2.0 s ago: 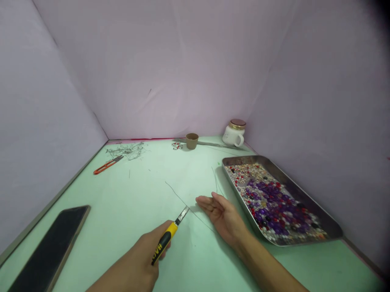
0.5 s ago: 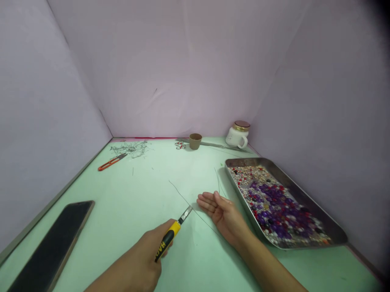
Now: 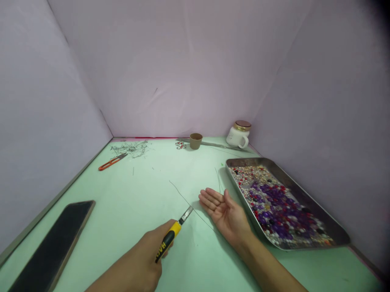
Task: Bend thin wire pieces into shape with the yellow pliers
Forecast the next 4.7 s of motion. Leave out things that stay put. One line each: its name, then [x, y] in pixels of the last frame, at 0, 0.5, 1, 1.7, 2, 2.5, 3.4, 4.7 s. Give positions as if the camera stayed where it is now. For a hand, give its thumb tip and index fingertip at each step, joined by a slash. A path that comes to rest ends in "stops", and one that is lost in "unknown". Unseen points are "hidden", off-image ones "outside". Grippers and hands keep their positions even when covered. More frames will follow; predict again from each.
yellow and black pliers: [174, 231] [174, 231] [175, 231] [175, 233] [176, 235] [176, 235] [178, 235] [183, 238]
left hand: [161, 261]/[188, 249] [163, 262]/[182, 251] [165, 261]/[188, 240] [160, 266]/[177, 225] [158, 272]/[178, 226] [156, 278]/[182, 234] [167, 263]/[183, 228] [183, 270]/[189, 234]
right hand: [224, 187]/[209, 190] [223, 187]/[208, 191] [199, 212]/[199, 214] [201, 215]/[202, 218] [202, 219]/[204, 220] [202, 220]/[202, 220] [201, 217]/[196, 214] [201, 213]/[196, 214]

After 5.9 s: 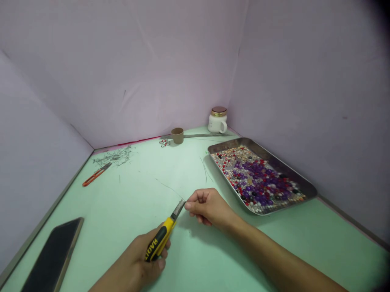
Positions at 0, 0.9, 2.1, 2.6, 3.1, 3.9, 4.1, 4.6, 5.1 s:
yellow and black pliers: [166, 227] [164, 226] [164, 228] [164, 228] [164, 229] [164, 229] [164, 229] [165, 229] [159, 223]
left hand: [159, 264]/[173, 248] [158, 253]/[164, 252] [159, 258]/[164, 256] [161, 258]/[166, 256] [159, 260]/[165, 256] [158, 259]/[162, 256] [158, 259]/[166, 250] [162, 255]/[172, 236] [158, 245]/[165, 227]
right hand: [184, 206]/[189, 208] [195, 184]/[191, 197] [183, 206]/[185, 208] [183, 207]/[186, 208] [182, 209]/[182, 205] [182, 209]/[184, 206] [182, 209]/[184, 206] [182, 208]/[185, 207] [185, 208]/[186, 210]

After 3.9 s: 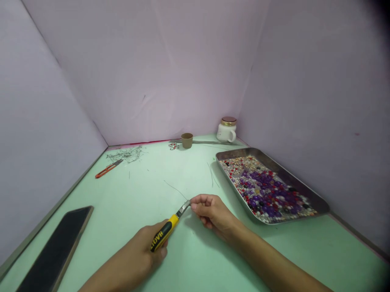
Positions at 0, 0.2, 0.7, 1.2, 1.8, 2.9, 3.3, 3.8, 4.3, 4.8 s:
yellow and black pliers: [170, 224] [170, 224] [171, 224] [166, 218] [167, 219] [168, 220] [168, 219] [165, 217] [168, 220] [171, 223]
long thin wire piece: [188, 200] [188, 200] [188, 200] [183, 194] [184, 195] [184, 196] [184, 195] [182, 194] [185, 197] [188, 199]
left hand: [162, 251]/[167, 249] [163, 251]/[171, 244] [167, 248]/[178, 232] [163, 238]/[171, 223] [163, 245]/[167, 242] [165, 243]/[172, 237] [164, 243]/[170, 239] [163, 240]/[168, 237] [165, 242]/[173, 234] [168, 246]/[182, 228]
right hand: [189, 207]/[191, 205] [189, 207]/[191, 205] [189, 205]/[191, 206] [191, 206]/[192, 209] [192, 207]/[195, 208] [193, 205]/[189, 203] [192, 201]/[188, 203] [206, 182]/[195, 197] [191, 203]/[190, 206] [191, 205]/[192, 206]

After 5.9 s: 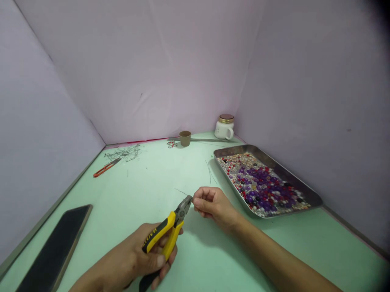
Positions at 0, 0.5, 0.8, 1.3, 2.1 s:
yellow and black pliers: [170, 228] [171, 219] [172, 222] stops
left hand: [171, 260]/[177, 250] [151, 248]/[168, 211] [169, 247]/[177, 239] [165, 247]/[178, 227] [174, 253]/[177, 250]

